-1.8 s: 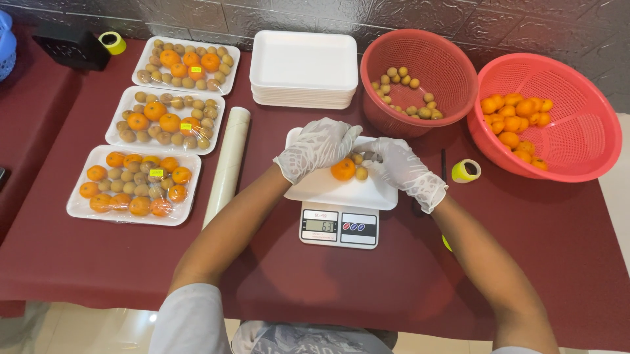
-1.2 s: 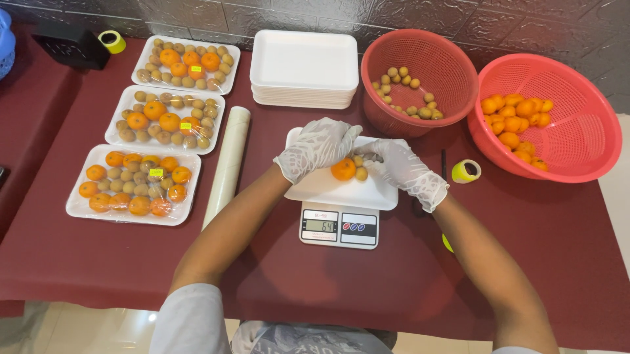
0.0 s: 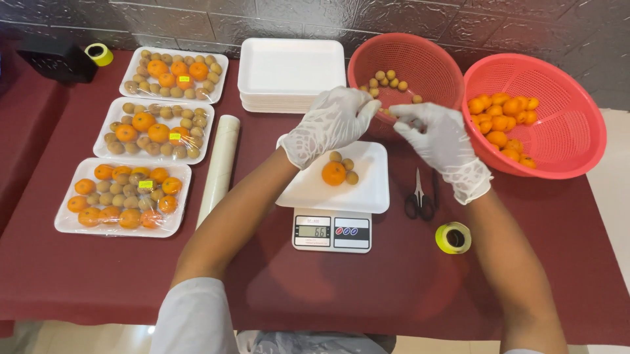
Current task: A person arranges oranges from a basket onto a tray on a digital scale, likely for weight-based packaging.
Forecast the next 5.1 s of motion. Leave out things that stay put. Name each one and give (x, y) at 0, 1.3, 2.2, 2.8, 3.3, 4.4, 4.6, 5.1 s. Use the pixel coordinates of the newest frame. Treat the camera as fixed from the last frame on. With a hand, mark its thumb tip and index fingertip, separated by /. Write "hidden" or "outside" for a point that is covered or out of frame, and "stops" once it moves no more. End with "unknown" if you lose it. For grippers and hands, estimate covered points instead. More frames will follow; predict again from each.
small tan longan: hidden hidden (332, 142) (322, 156) stops
left hand: (375, 106)/(369, 113) (410, 101)/(402, 98) (318, 105)/(327, 125) (315, 102)/(320, 126) (314, 109)/(316, 137) (318, 167)/(323, 152) stops
right hand: (397, 126)/(393, 109) (406, 110)/(408, 104) (334, 144)/(325, 132) (324, 165)/(318, 155) (322, 161)/(317, 155) (342, 152)/(334, 148) stops

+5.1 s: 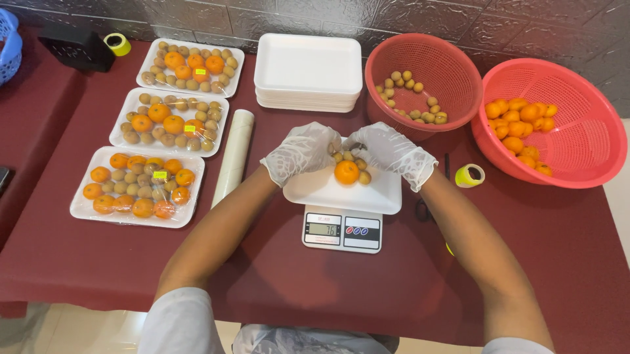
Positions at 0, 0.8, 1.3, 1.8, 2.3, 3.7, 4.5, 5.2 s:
small tan longan: hidden hidden hidden hidden hidden (401, 90) (327, 164) (327, 167)
left hand: (331, 164)/(337, 152) (335, 148)/(336, 140) (336, 145)/(338, 140) (365, 117)/(366, 112) (425, 95)/(415, 95) (383, 102)/(385, 98) (306, 173)/(314, 170) (310, 177)/(319, 174)
right hand: (354, 154)/(345, 149) (361, 148)/(350, 141) (362, 147)/(351, 141) (400, 107)/(387, 101) (421, 98)/(419, 92) (402, 96)/(402, 81) (323, 166)/(322, 155) (319, 171)/(318, 161)

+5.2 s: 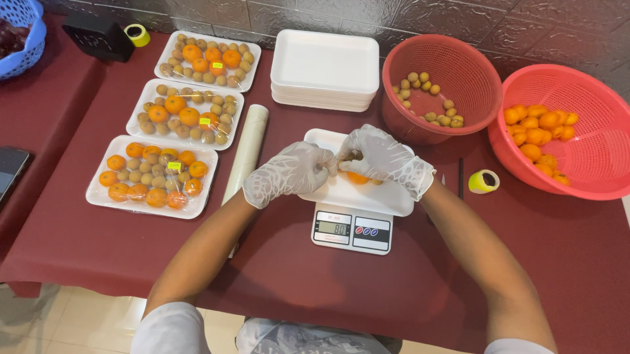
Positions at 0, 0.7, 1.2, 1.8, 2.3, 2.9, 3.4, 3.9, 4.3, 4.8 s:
small tan longan: hidden hidden hidden hidden hidden hidden (373, 154) (342, 180) stops
left hand: (323, 175)/(332, 172) (322, 172)/(332, 167) (383, 117)/(391, 114) (436, 104)/(435, 95) (438, 99)/(433, 92) (435, 111)/(433, 102) (348, 171)/(348, 161) (325, 212)/(320, 204) (327, 216)/(325, 203) (327, 215)/(329, 201)
right hand: (333, 169)/(332, 159) (341, 160)/(338, 149) (402, 113)/(401, 98) (438, 90)/(439, 78) (429, 103)/(428, 96) (434, 107)/(435, 97) (374, 163)/(370, 138) (344, 186)/(335, 171) (342, 188)/(334, 175) (339, 190)/(333, 172)

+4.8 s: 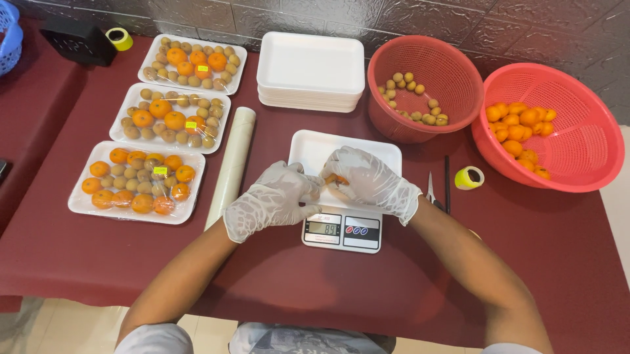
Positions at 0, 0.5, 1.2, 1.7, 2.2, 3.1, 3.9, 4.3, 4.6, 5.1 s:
small tan longan: hidden hidden hidden hidden hidden (402, 117) (358, 189) stops
left hand: (318, 213)/(319, 200) (321, 213)/(321, 199) (361, 163)/(360, 156) (424, 105)/(418, 103) (419, 109)/(408, 101) (384, 151)/(375, 147) (333, 160)/(345, 175) (345, 165)/(349, 176) (352, 182)/(351, 185) (343, 214)/(340, 202)
right hand: (329, 189)/(323, 171) (330, 188)/(322, 175) (410, 131)/(411, 121) (421, 111)/(422, 100) (405, 119)/(410, 113) (406, 127)/(410, 103) (364, 199)/(355, 181) (364, 199)/(355, 182) (367, 197)/(356, 183) (368, 195)/(361, 179)

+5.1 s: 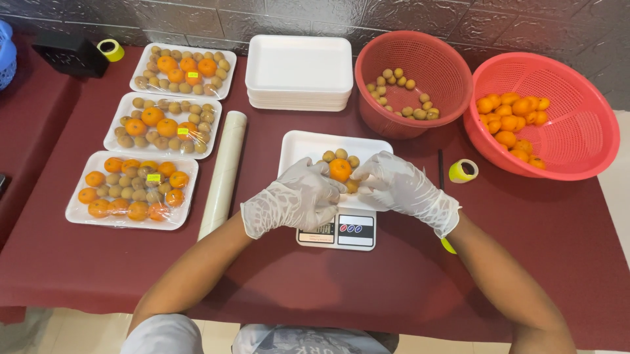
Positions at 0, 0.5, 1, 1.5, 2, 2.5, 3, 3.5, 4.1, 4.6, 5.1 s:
small tan longan: hidden hidden hidden hidden hidden hidden hidden (413, 90) (352, 176) (340, 189) (339, 189)
left hand: (336, 214)/(334, 202) (336, 220)/(332, 209) (338, 218)/(338, 208) (343, 213)/(342, 203) (403, 93)/(391, 100) (407, 99)/(402, 90) (406, 100)/(402, 92) (404, 94)/(399, 90) (336, 189)/(332, 185) (319, 217)/(307, 213) (328, 215)/(313, 209)
right hand: (360, 194)/(353, 178) (367, 194)/(362, 189) (359, 195)/(350, 185) (365, 188)/(363, 176) (418, 76)/(416, 56) (397, 107)/(403, 100) (394, 108)/(400, 99) (403, 101)/(405, 90) (354, 182)/(350, 166) (341, 200)/(338, 187) (339, 201)/(336, 188)

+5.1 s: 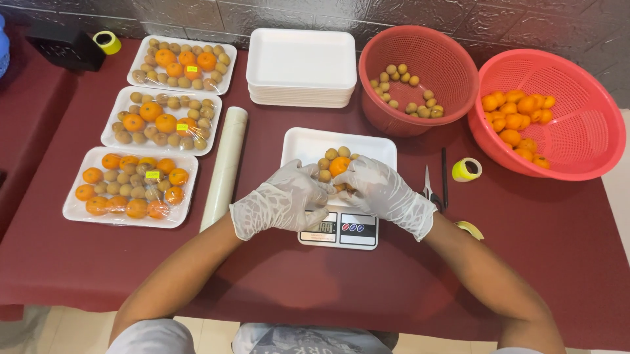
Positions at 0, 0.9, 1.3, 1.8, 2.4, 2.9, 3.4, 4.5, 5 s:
small tan longan: hidden hidden hidden hidden hidden hidden hidden (371, 109) (333, 174)
left hand: (330, 214)/(314, 207) (318, 187)/(314, 174) (319, 186)/(313, 172) (320, 187)/(315, 171) (355, 131)/(348, 129) (389, 73)/(394, 72) (393, 86)/(392, 72) (368, 108)/(368, 98) (329, 176)/(332, 166)
right hand: (340, 199)/(337, 186) (359, 192)/(350, 175) (362, 190)/(358, 173) (367, 189)/(360, 175) (420, 99)/(422, 79) (406, 69)/(402, 57) (399, 68)/(395, 71) (370, 120)/(371, 100) (334, 185)/(333, 168)

